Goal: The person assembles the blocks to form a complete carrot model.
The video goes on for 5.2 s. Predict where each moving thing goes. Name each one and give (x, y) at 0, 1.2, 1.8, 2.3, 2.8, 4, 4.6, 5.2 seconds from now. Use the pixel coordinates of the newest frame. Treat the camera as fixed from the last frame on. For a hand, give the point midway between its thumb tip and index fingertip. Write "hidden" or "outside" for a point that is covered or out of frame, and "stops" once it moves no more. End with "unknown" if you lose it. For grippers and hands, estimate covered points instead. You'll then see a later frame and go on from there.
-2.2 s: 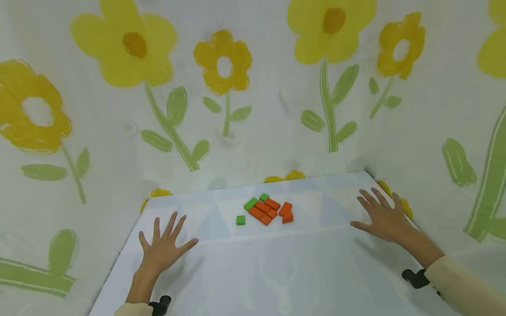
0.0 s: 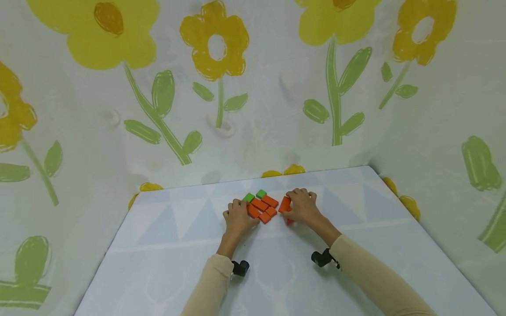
orange rectangular block: (253, 211) (244, 249) stops
orange rectangular block: (289, 219) (269, 241) (254, 246) (253, 247) stops
orange rectangular block: (259, 205) (259, 205) (259, 205) (259, 205) (259, 205) (259, 205) (260, 204) (262, 231)
left hand: (253, 214) (243, 250) stops
right hand: (283, 206) (267, 244) (252, 250) (251, 250) (260, 218) (257, 206) (258, 207) (262, 233)

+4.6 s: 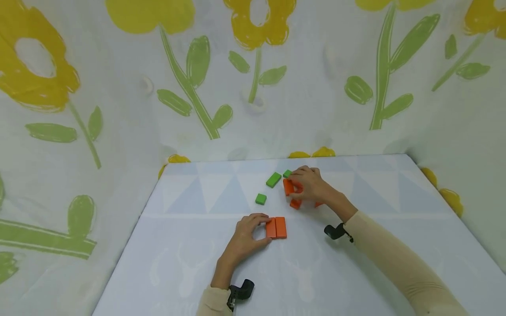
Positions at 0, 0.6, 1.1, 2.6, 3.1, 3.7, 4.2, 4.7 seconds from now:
orange rectangular block: (289, 187) (292, 214) (292, 226) stops
small orange square block: (300, 194) (300, 194) (300, 194) (300, 194) (302, 203) (288, 229) (280, 239) (279, 242)
right hand: (287, 189) (291, 216) (292, 229) (298, 196) (298, 206) (284, 234) (278, 243) (276, 246)

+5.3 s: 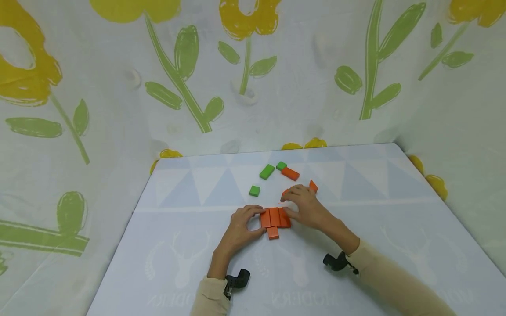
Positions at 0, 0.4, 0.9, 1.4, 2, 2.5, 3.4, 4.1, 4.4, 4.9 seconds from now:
orange rectangular block: (290, 174) (290, 174) (290, 174) (290, 174) (290, 174) (290, 174) (290, 174) (292, 174) (291, 174) (292, 195)
small orange square block: (285, 193) (288, 195) (290, 196) (287, 222) (284, 231) stops
right hand: (281, 208) (287, 196) (289, 199) (287, 224) (283, 234) (283, 236) (294, 176) (296, 177) (296, 178) (296, 197)

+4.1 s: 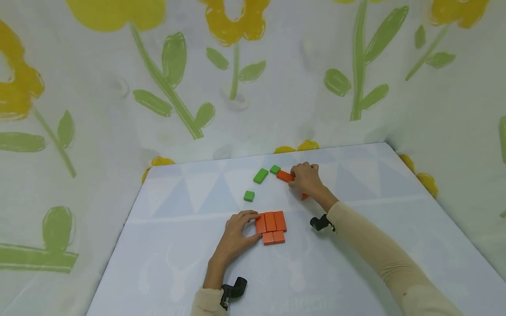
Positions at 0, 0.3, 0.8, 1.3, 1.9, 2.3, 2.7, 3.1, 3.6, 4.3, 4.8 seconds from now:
orange rectangular block: (285, 176) (285, 177) (286, 199) (281, 221) (273, 245) stops
right hand: (290, 180) (289, 181) (289, 200) (286, 224) (279, 247) (281, 248) (282, 248) (284, 248) (296, 201) (307, 190) (307, 195)

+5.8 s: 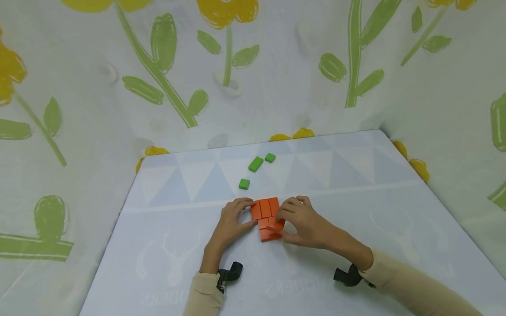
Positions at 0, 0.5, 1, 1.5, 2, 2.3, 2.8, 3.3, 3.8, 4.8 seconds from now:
orange triangular block: (277, 226) (273, 238) (272, 240) stops
green rectangular block: (255, 163) (255, 163) (255, 163) (255, 163) (255, 163) (255, 163) (256, 165) (255, 168) (261, 179) (262, 196)
right hand: (278, 229) (275, 241) (272, 244) (273, 240) (273, 193) (264, 174) (257, 162) (258, 168) (263, 180) (266, 196)

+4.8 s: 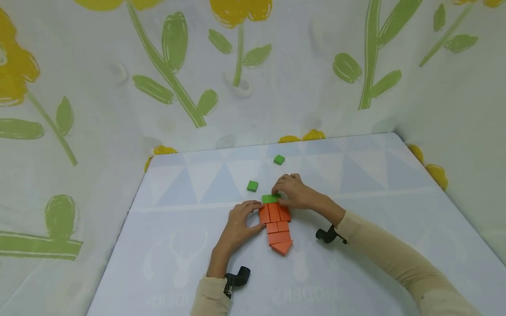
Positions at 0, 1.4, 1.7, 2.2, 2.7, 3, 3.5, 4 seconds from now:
small green square block: (279, 160) (279, 160) (279, 160) (279, 160) (277, 161) (278, 160) (281, 173) (282, 185)
right hand: (275, 199) (258, 191) (257, 192) (256, 192) (273, 161) (278, 160) (281, 174) (282, 188)

